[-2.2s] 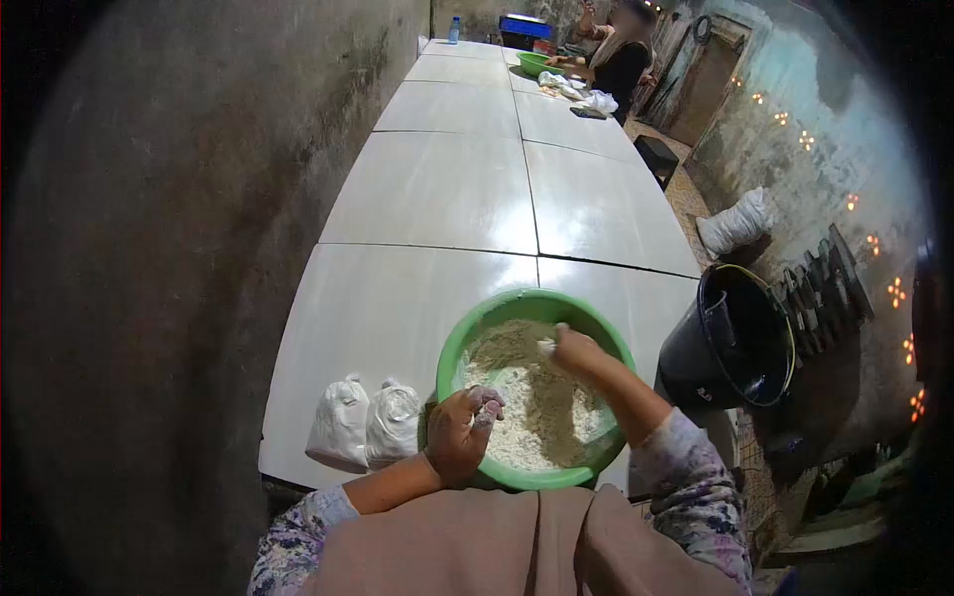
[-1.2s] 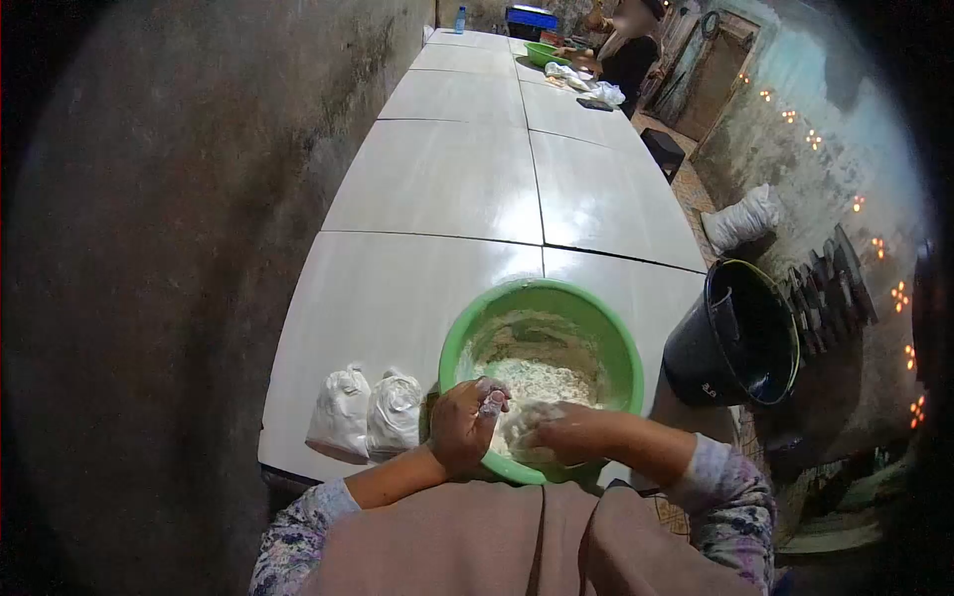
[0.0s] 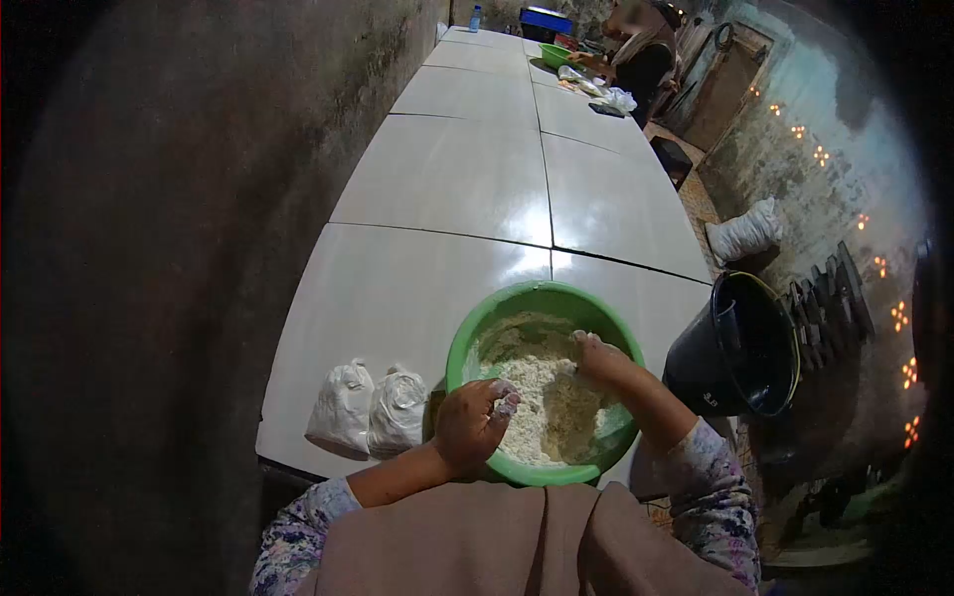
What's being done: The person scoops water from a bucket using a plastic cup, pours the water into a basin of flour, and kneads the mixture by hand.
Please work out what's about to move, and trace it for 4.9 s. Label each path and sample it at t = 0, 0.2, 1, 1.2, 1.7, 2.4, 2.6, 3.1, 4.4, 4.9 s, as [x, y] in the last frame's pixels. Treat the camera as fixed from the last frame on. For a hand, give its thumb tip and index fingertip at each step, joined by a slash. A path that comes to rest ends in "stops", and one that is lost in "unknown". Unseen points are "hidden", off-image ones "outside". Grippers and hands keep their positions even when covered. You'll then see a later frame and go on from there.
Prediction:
left hand: [513, 394]/[509, 397] [513, 397]/[510, 395] [516, 397]/[509, 398] [517, 396]/[509, 397] [517, 402]/[509, 396] [496, 402]/[503, 396] [497, 406]/[506, 398] [506, 404]/[507, 400] [523, 400]/[514, 401] [527, 399]/[516, 399]
right hand: [572, 362]/[579, 330] [513, 371]/[532, 337] [548, 413]/[527, 402] [544, 400]/[536, 389] [606, 397]/[598, 390] [540, 366]/[536, 350] [528, 359]/[537, 327] [546, 424]/[530, 414] [564, 360]/[560, 340] [550, 429]/[532, 419]

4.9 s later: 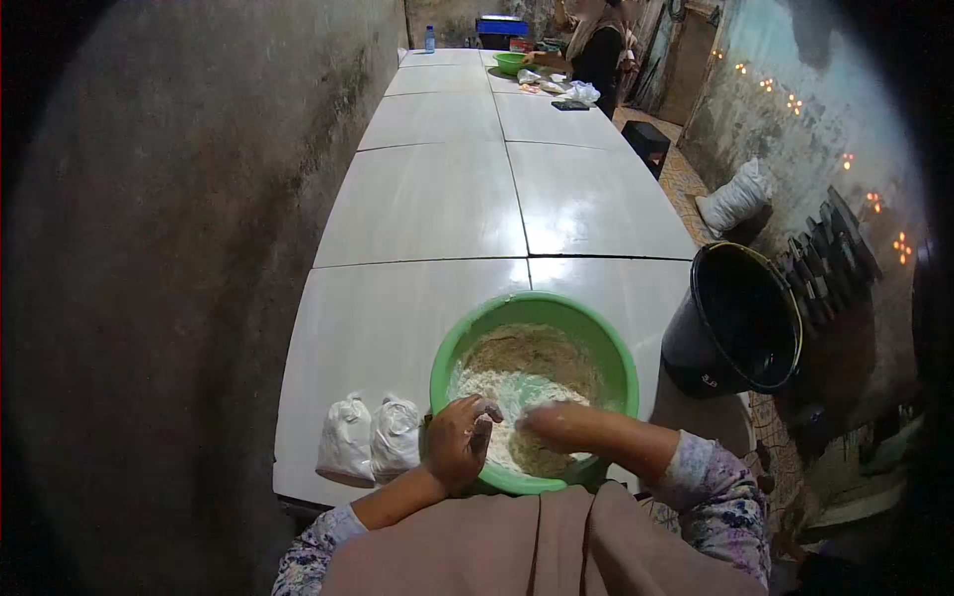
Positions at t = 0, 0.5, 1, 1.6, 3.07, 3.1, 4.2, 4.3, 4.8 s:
left hand: [495, 413]/[494, 413] [494, 416]/[493, 414] [495, 413]/[493, 414] [494, 414]/[494, 416] [468, 420]/[489, 404] [469, 419]/[489, 404] [459, 423]/[479, 405] [452, 434]/[482, 412] [469, 431]/[485, 414]
right hand: [542, 436]/[524, 429] [555, 365]/[554, 349] [518, 425]/[507, 424] [547, 457]/[520, 428] [565, 405]/[545, 399] [566, 399]/[548, 393] [524, 377]/[512, 356] [523, 352]/[527, 335] [548, 428]/[536, 425]

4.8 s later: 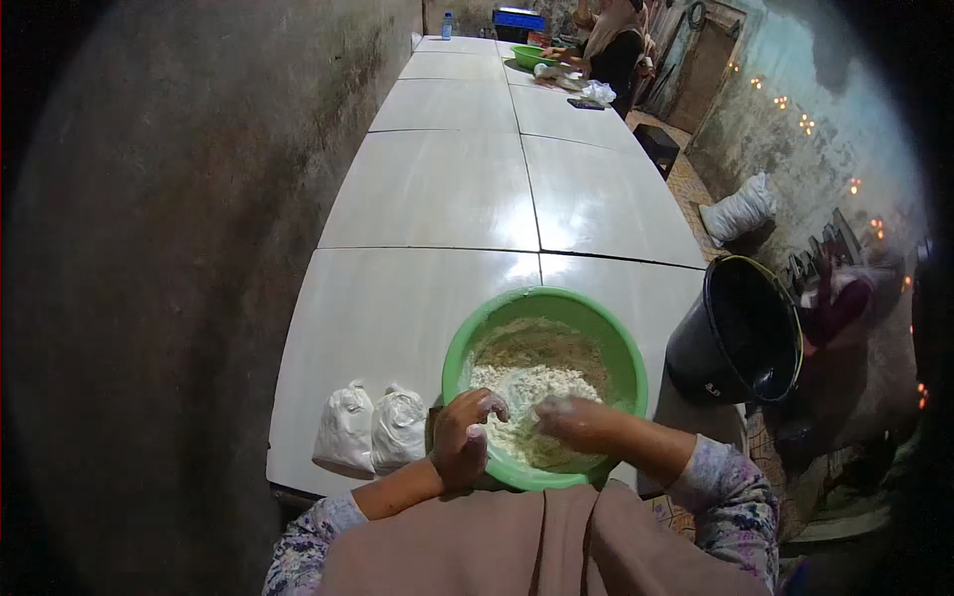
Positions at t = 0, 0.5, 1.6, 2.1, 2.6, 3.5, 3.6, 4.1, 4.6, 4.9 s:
left hand: [488, 430]/[499, 411] [490, 420]/[502, 414] [494, 421]/[502, 411] [493, 417]/[503, 410] [491, 422]/[501, 414] [503, 417]/[505, 411] [505, 416]/[504, 411] [507, 412]/[505, 412] stops
right hand: [554, 427]/[541, 423] [589, 368]/[570, 350] [571, 343]/[551, 324] [503, 363]/[508, 339] [551, 394]/[533, 386] [585, 434]/[549, 413] [567, 439]/[539, 423] [549, 356]/[544, 345] [548, 363]/[531, 352] [560, 400]/[543, 395]

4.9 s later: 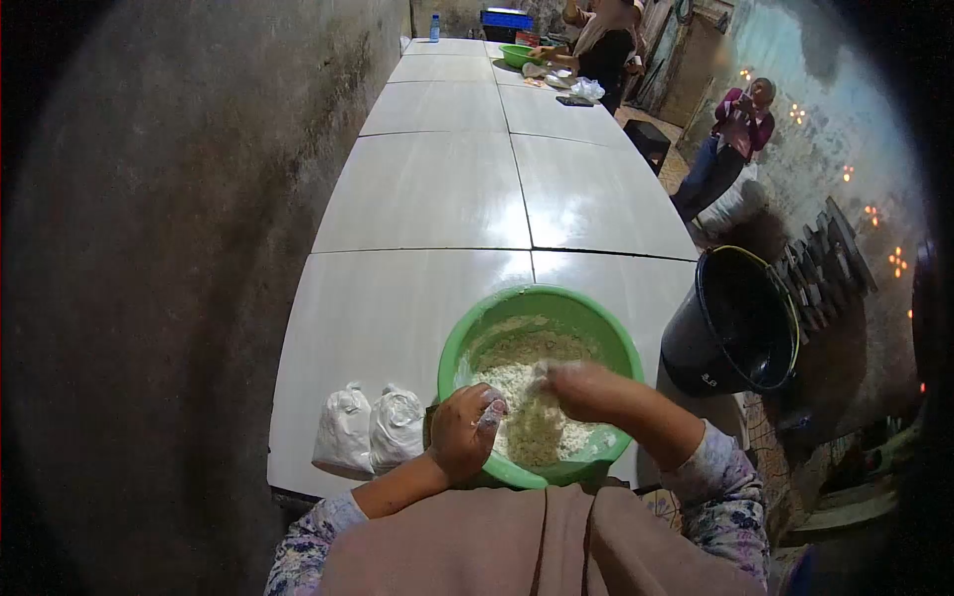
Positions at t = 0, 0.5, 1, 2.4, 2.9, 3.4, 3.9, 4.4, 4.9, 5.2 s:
right hand: [555, 395]/[538, 390] [555, 385]/[535, 358] [540, 422]/[531, 409] [529, 436]/[517, 411] [563, 390]/[551, 381] [591, 372]/[569, 352] [573, 427]/[547, 413] [548, 348]/[541, 341] [573, 347]/[552, 327] [572, 344]/[565, 336]

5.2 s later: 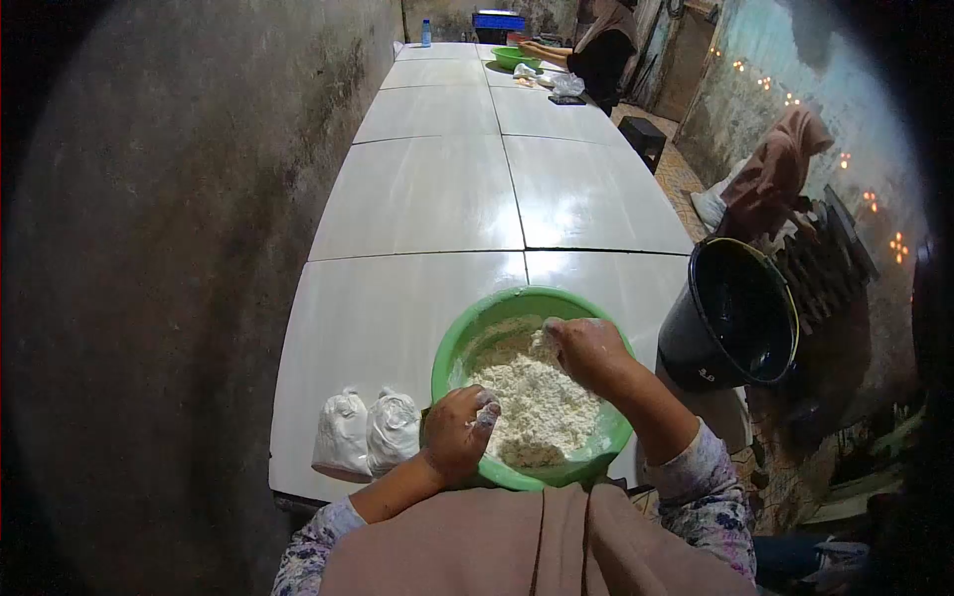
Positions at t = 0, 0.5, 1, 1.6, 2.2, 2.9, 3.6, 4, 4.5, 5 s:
left hand: [493, 400]/[489, 407] [497, 403]/[489, 405] [473, 403]/[485, 403] [464, 410]/[475, 384] [478, 417]/[486, 392] [493, 414]/[496, 400] [514, 432]/[499, 423] stops
right hand: [562, 343]/[556, 335] [563, 346]/[558, 338] [479, 395]/[468, 378] [563, 401]/[548, 396] [549, 435]/[522, 421] [546, 340]/[531, 324] [563, 395]/[536, 367] [544, 392]/[524, 371] [574, 368]/[564, 353] [584, 367]/[564, 346]

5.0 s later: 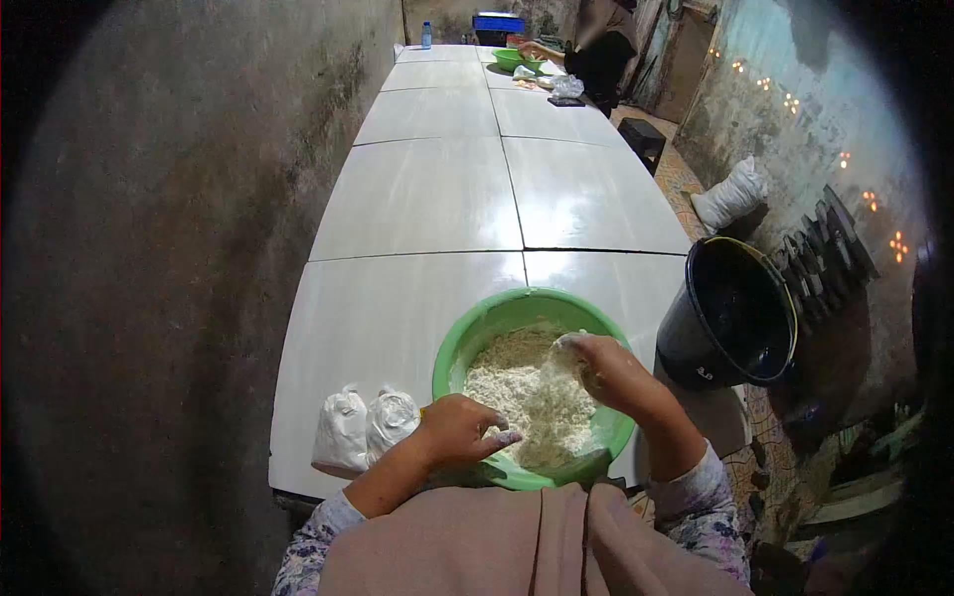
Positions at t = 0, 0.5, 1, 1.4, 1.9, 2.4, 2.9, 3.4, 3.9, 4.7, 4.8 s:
clear plastic cup: hidden hidden hidden hidden hidden [736, 307] [728, 306] [745, 313] [749, 326] [755, 335] [756, 336]
right hand: [581, 365]/[561, 344] [566, 373]/[557, 362] [559, 397]/[554, 392] [559, 393]/[545, 377] [607, 409]/[595, 381] [749, 271]/[756, 270] [745, 290]/[743, 288] [759, 281]/[755, 278] [753, 290]/[751, 287] [753, 300]/[752, 296] [756, 303]/[755, 300]

